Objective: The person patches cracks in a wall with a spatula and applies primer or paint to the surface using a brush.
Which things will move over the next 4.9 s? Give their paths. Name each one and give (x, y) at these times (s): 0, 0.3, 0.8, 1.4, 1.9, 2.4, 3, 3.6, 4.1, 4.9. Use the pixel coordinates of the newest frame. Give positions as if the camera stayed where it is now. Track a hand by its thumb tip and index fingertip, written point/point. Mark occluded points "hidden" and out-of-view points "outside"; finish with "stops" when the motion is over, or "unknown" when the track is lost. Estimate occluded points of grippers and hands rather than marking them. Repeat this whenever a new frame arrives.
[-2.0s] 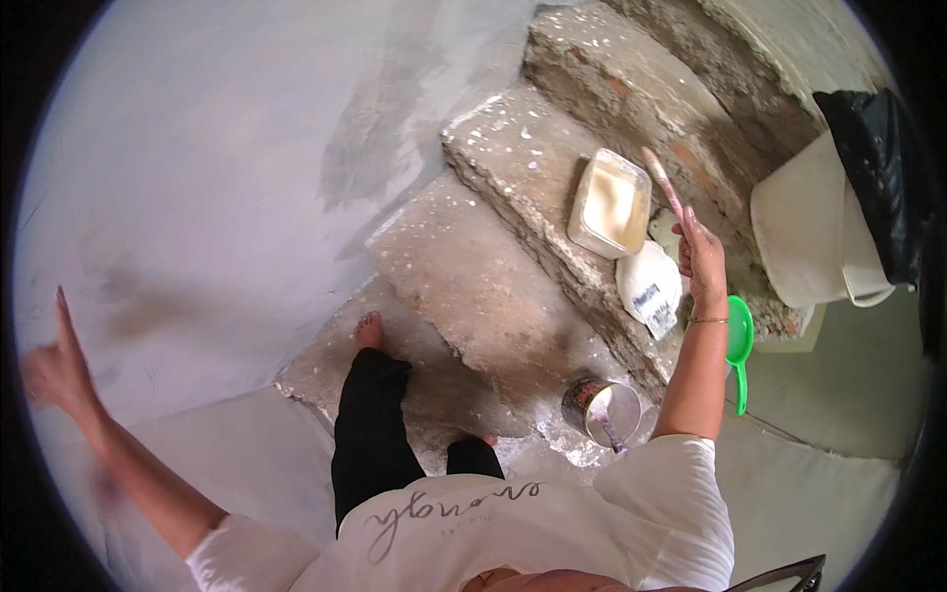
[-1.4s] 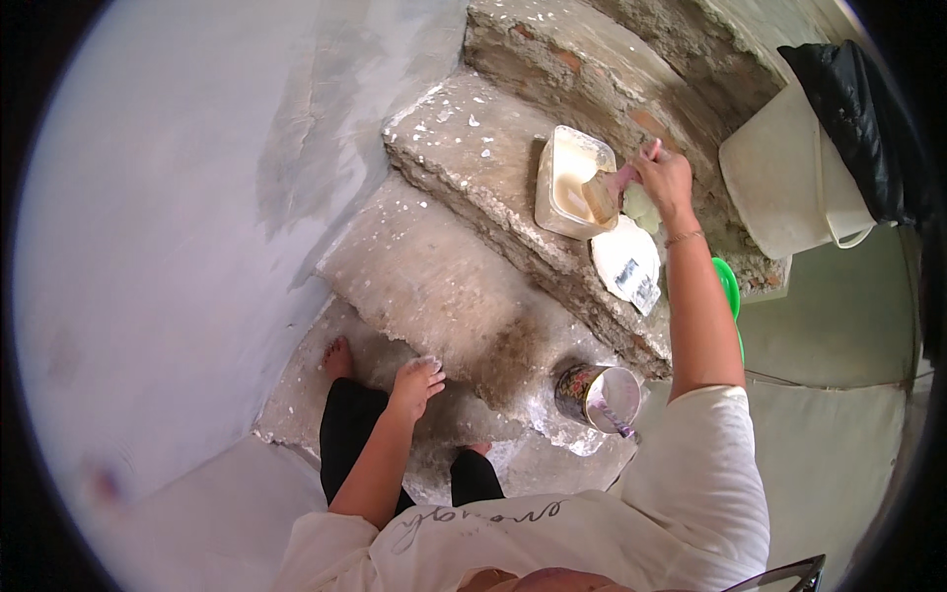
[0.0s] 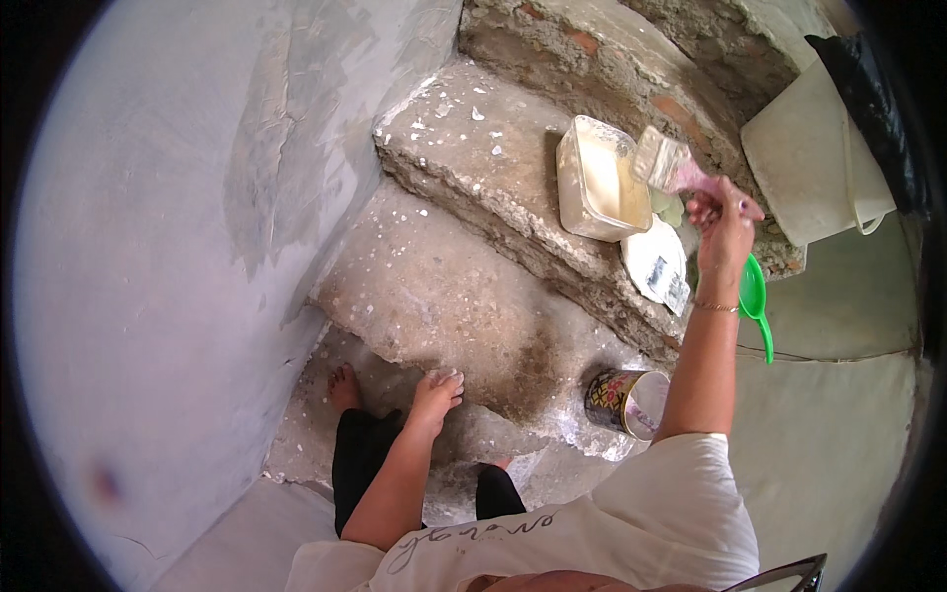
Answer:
pink-handled paintbrush: (691, 176) (677, 217) (673, 219) (342, 190) (340, 176) (327, 105) (342, 81) (362, 180) (308, 89) (314, 232)
right hand: (716, 180)/(709, 182) (704, 229)/(694, 232) (698, 237)/(687, 233) (377, 181)/(368, 172) (373, 182)/(368, 175) (369, 119)/(361, 108) (376, 77)/(364, 74) (390, 191)/(387, 185) (342, 119)/(344, 104) (333, 243)/(325, 235)

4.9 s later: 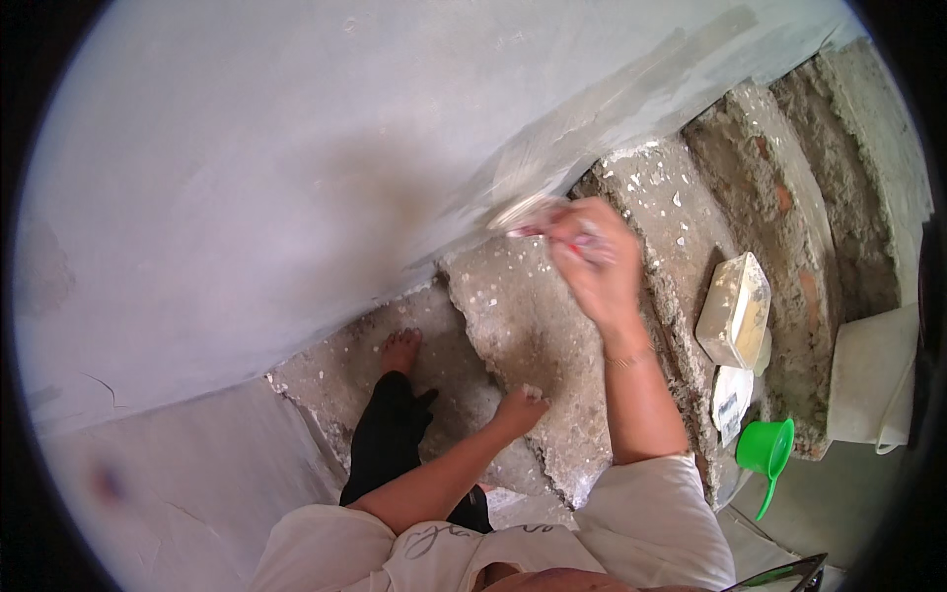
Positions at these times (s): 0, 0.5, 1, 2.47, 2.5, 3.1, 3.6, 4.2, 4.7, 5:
pink-handled paintbrush: (547, 223) (568, 223) (589, 206) (583, 179) (587, 170) (700, 112) (781, 56) (603, 175) (657, 144) (574, 222)
right hand: (558, 244)/(559, 234) (579, 261)/(580, 250) (638, 267)/(649, 257) (608, 184)/(610, 177) (619, 180)/(621, 171) (721, 166)/(726, 168) (801, 142)/(805, 146) (630, 184)/(631, 183) (686, 196)/(690, 201) (593, 228)/(595, 229)

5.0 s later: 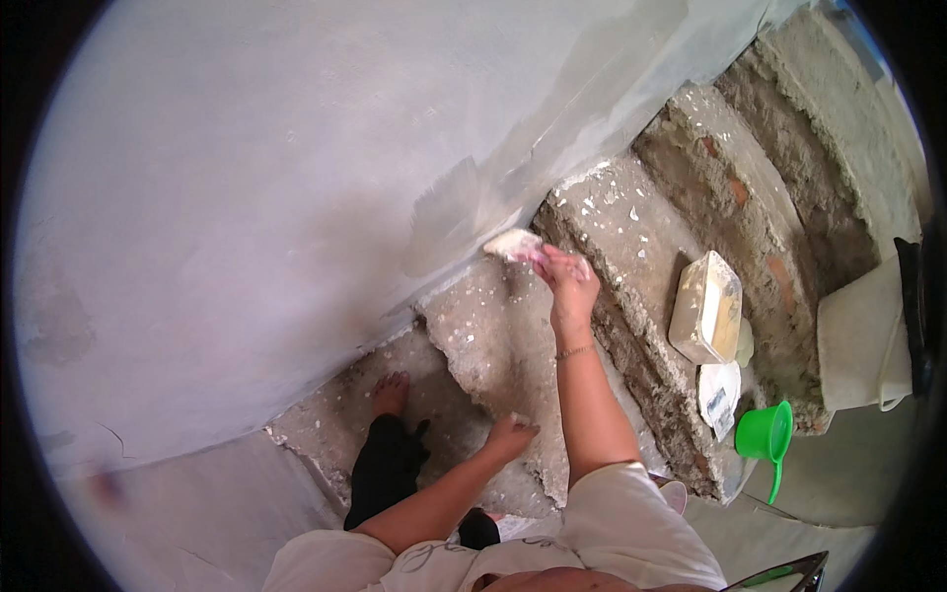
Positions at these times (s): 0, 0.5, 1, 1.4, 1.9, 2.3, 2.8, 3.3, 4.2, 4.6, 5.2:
pink-handled paintbrush: (533, 253) (616, 152) (631, 296) (758, 299) (728, 303) (753, 314) (730, 308) (730, 318) (735, 319) (762, 335) (739, 345)
left hand: (535, 428)/(532, 423) (539, 430)/(530, 428) (536, 426)/(525, 424) (535, 431)/(526, 425) (537, 433)/(528, 429) (537, 433)/(527, 427) (536, 438)/(527, 432) (538, 437)/(528, 430) (535, 438)/(526, 432) (534, 436)/(527, 430) (502, 429)/(492, 422)
right hand: (551, 256)/(553, 256) (654, 216)/(665, 217) (677, 316)/(677, 316) (783, 279)/(777, 285) (749, 276)/(745, 293) (792, 314)/(780, 322) (746, 280)/(743, 285) (750, 289)/(750, 299) (773, 311)/(762, 320) (786, 363)/(781, 360) (757, 379)/(746, 370)

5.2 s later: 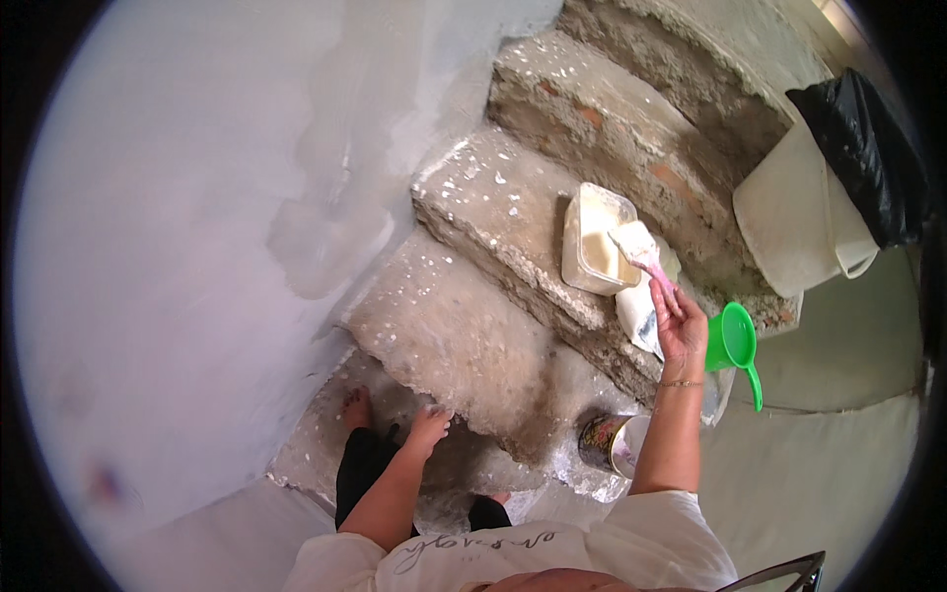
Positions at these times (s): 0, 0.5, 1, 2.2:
pink-handled paintbrush: (650, 263) (628, 268) (632, 263) (625, 258)
left hand: (452, 412)/(445, 408) (313, 438)/(307, 432) unknown
right hand: (682, 291)/(669, 285) (640, 287)/(627, 275) (636, 283)/(631, 275) (627, 269)/(628, 264)

